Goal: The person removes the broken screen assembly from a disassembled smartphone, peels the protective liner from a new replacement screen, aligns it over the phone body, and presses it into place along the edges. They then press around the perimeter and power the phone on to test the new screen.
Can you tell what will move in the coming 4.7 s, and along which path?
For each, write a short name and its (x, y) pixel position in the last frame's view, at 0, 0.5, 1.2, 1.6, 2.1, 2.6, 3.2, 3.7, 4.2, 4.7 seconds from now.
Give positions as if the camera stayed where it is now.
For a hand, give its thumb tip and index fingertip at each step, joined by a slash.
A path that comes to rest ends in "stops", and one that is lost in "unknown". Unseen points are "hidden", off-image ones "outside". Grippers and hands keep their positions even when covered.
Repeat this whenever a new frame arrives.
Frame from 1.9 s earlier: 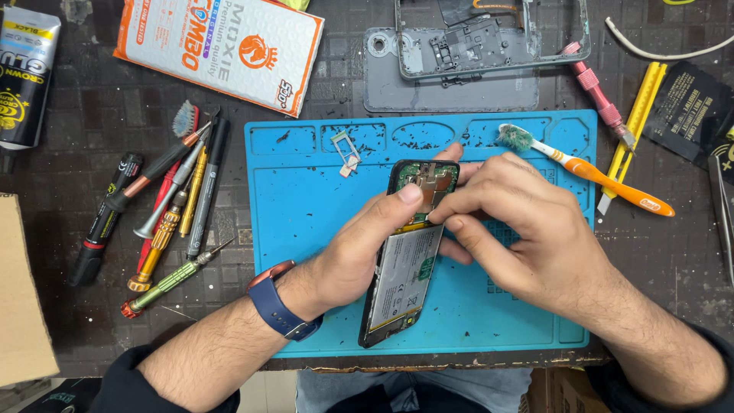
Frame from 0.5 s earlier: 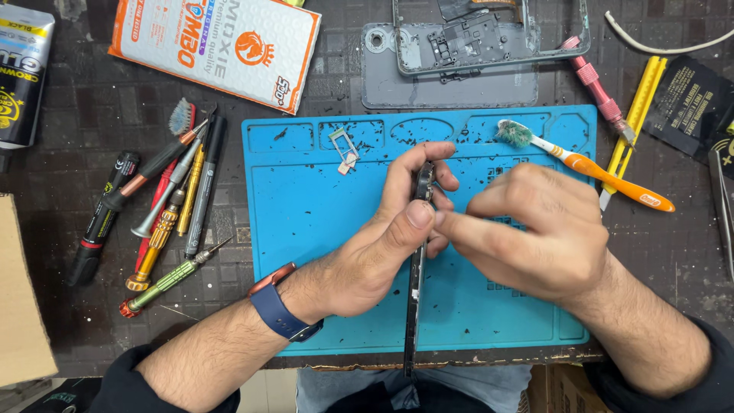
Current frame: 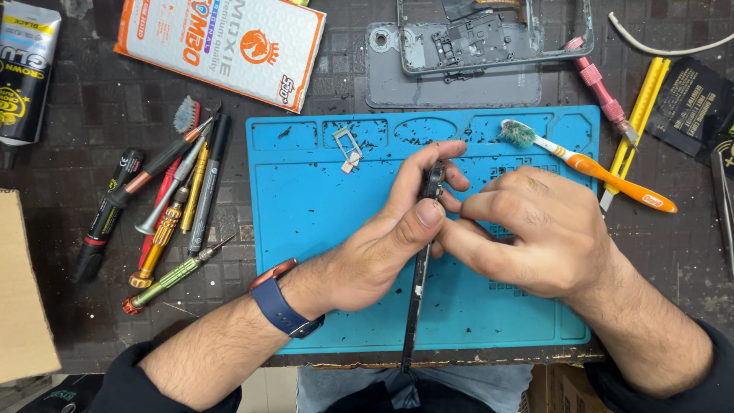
opened smartphone body with exposed battery: (421, 266) (440, 271) (441, 279) (438, 282) (439, 306) (463, 256) (467, 244) (454, 244) stops
white screen sleeve with red and yellow stripes: hidden hidden hidden hidden hidden hidden hidden hidden (410, 208) (265, 215)
left hand: (424, 208)/(458, 149) (447, 210)/(479, 149) (443, 208)/(473, 157) (440, 215)/(468, 162) (459, 235)/(505, 255) (445, 263)/(457, 208) (434, 292)/(460, 200) (439, 294)/(464, 204) (500, 349)/(449, 121) (378, 339)/(369, 87)
right hand: (449, 235)/(445, 229) (459, 237)/(459, 232) (472, 248)/(459, 238) (476, 243)/(465, 242) (483, 243)/(467, 227) (562, 226)/(540, 199) (705, 303)/outside (690, 306)/outside (451, 324)/(432, 180) (491, 248)/(440, 222)

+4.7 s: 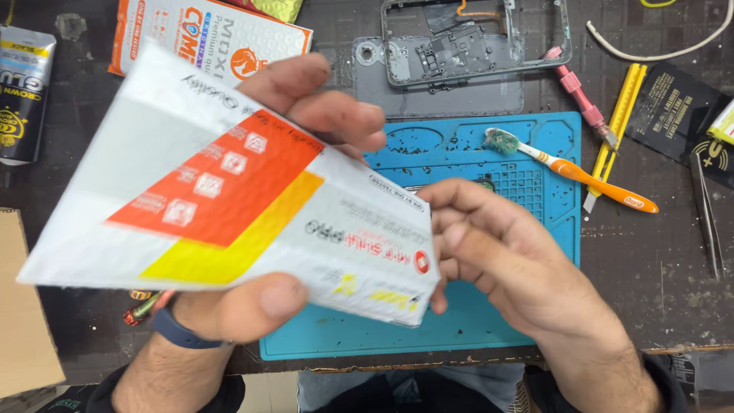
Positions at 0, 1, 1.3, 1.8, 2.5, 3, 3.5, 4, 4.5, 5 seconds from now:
white screen sleeve with red and yellow stripes: (235, 201) (131, 82) (211, 93) (211, 93) (211, 93) (211, 93) (211, 93) (211, 93) (211, 93) (211, 109)
black replacement screen with printed liner: hidden (548, 176) (570, 232) (481, 241) (366, 237) (310, 234) (306, 221) (302, 227) (318, 201) (317, 203)
left hand: (301, 286)/(316, 68) (22, 161)/(31, 59) (230, 167)/(132, 66) (399, 264)/(392, 228) (320, 241)/(320, 227) (284, 227)/(274, 215) (265, 197)/(263, 190) (260, 201)/(262, 188) (176, 146)/(178, 28) (208, 185)/(208, 73)
right hand: (451, 223)/(407, 203) (570, 266)/(543, 198) (440, 287)/(461, 246) (378, 301)/(394, 256) (484, 268)/(525, 207) (475, 232)/(504, 189) (452, 238)/(487, 187) (346, 270)/(335, 177) (358, 249)/(371, 170) (356, 247)/(373, 182)

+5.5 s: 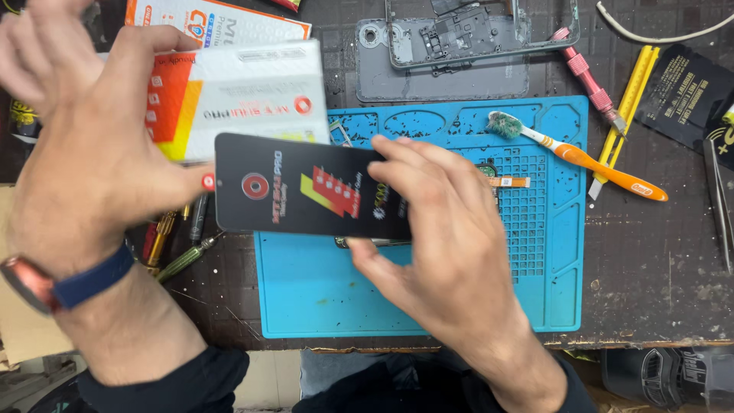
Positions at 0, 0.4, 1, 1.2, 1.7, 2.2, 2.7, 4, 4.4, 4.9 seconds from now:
white screen sleeve with red and yellow stripes: (216, 103) (318, 155) (373, 165) (384, 167) (392, 256) (297, 216) (286, 150) (178, 178) stops
black replacement screen with printed liner: (321, 188) (390, 211) (356, 206) (358, 202) (356, 213) (257, 175) (266, 187) (310, 205) stops
left hand: (230, 160)/(175, 57) (337, 249)/(336, 118) (330, 266)/(370, 143) (343, 258)/(374, 158) (352, 257)/(376, 166) (258, 228)/(259, 128) (293, 239)/(282, 119) (329, 251)/(333, 158) (327, 240)/(331, 165) (328, 240)/(333, 169)
right hand: (356, 234)/(378, 162) (426, 256)/(459, 187) (387, 260)/(411, 186) (387, 259)/(408, 182) (478, 232)/(540, 215) (520, 216)/(551, 218) (526, 213)/(564, 213) (441, 212)/(464, 156) (432, 184)/(423, 141) (424, 173)/(430, 161)

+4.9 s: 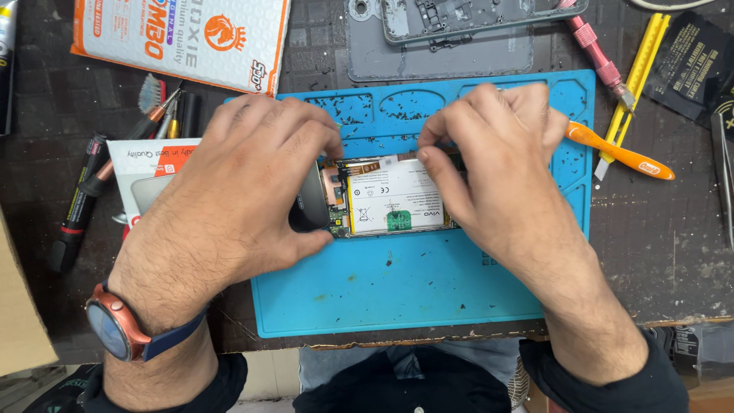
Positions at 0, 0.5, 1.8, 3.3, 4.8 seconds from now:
white screen sleeve with red and yellow stripes: (155, 163) (208, 163) stops
black replacement screen with printed liner: (303, 200) (227, 211) stops
left hand: (322, 231)/(327, 155) (414, 203)/(423, 156) (414, 191)/(431, 160) (402, 201)/(434, 166) (401, 207)/(436, 170)
right hand: (421, 159)/(428, 146) (441, 181)/(449, 157) (427, 252)/(432, 190) (461, 241)/(460, 180) (481, 238)/(466, 182)

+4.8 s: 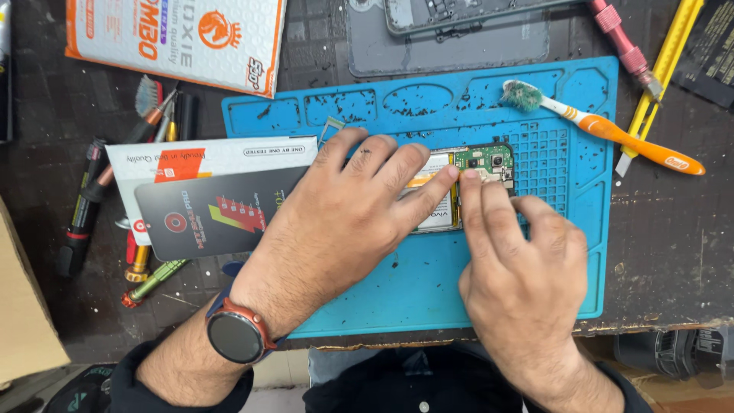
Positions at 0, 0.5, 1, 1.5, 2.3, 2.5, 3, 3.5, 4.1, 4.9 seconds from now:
opened smartphone body with exposed battery: (436, 197) (436, 197) (436, 197) (436, 197) (436, 197) (436, 197) hidden hidden (408, 239) (410, 236)
black replacement screen with printed liner: (229, 213) (229, 213) (229, 213) (229, 213) (240, 218) (258, 224) (429, 191) (427, 197) (417, 198) (437, 195)
left hand: (407, 208)/(443, 169) (404, 206)/(444, 166) (408, 206)/(441, 161) (403, 262)/(426, 144) (259, 259)/(245, 175) (280, 265)/(266, 174) (418, 236)/(442, 144) (431, 241)/(448, 145) (364, 204)/(302, 142) (321, 185)/(254, 137)
right hand: (491, 238)/(476, 180) (472, 236)/(471, 181) (483, 235)/(470, 186) (480, 236)/(477, 180) (468, 248)/(482, 137) (476, 235)/(508, 125) (497, 237)/(531, 118) (463, 252)/(465, 138) (445, 240)/(439, 144) (466, 240)/(469, 148)

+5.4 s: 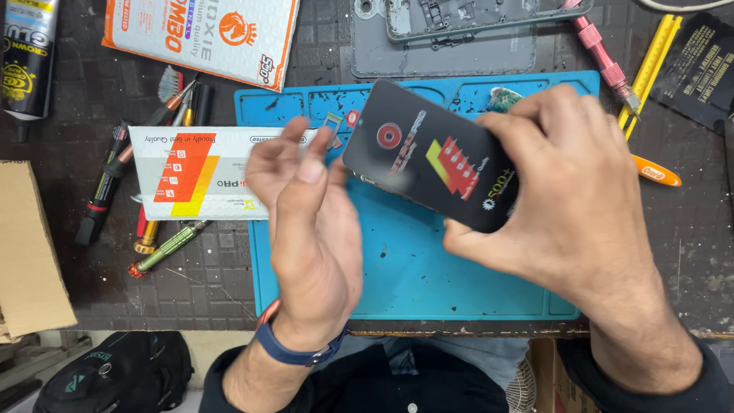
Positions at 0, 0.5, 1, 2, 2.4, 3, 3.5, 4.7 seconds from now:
opened smartphone body with exposed battery: (405, 226) (415, 224) (430, 221) (443, 241) hidden hidden hidden hidden
black replacement screen with printed liner: (436, 158) (438, 144) (366, 189) (382, 200) (379, 195) (391, 190) (404, 181) (404, 171)
left hand: (309, 175)/(283, 135) (426, 91)/(445, 36) (281, 150)/(389, 124) (324, 149)/(425, 139) (327, 144)/(432, 135) (346, 135)/(440, 132) (352, 86)/(453, 124) (356, 64)/(461, 107)
right hand: (462, 219)/(489, 124) (427, 229)/(482, 121) (469, 235)/(445, 209) (461, 243)/(450, 227) (464, 240)/(448, 217) (476, 225)/(462, 201) (479, 189)/(476, 189) (475, 193)/(470, 182)

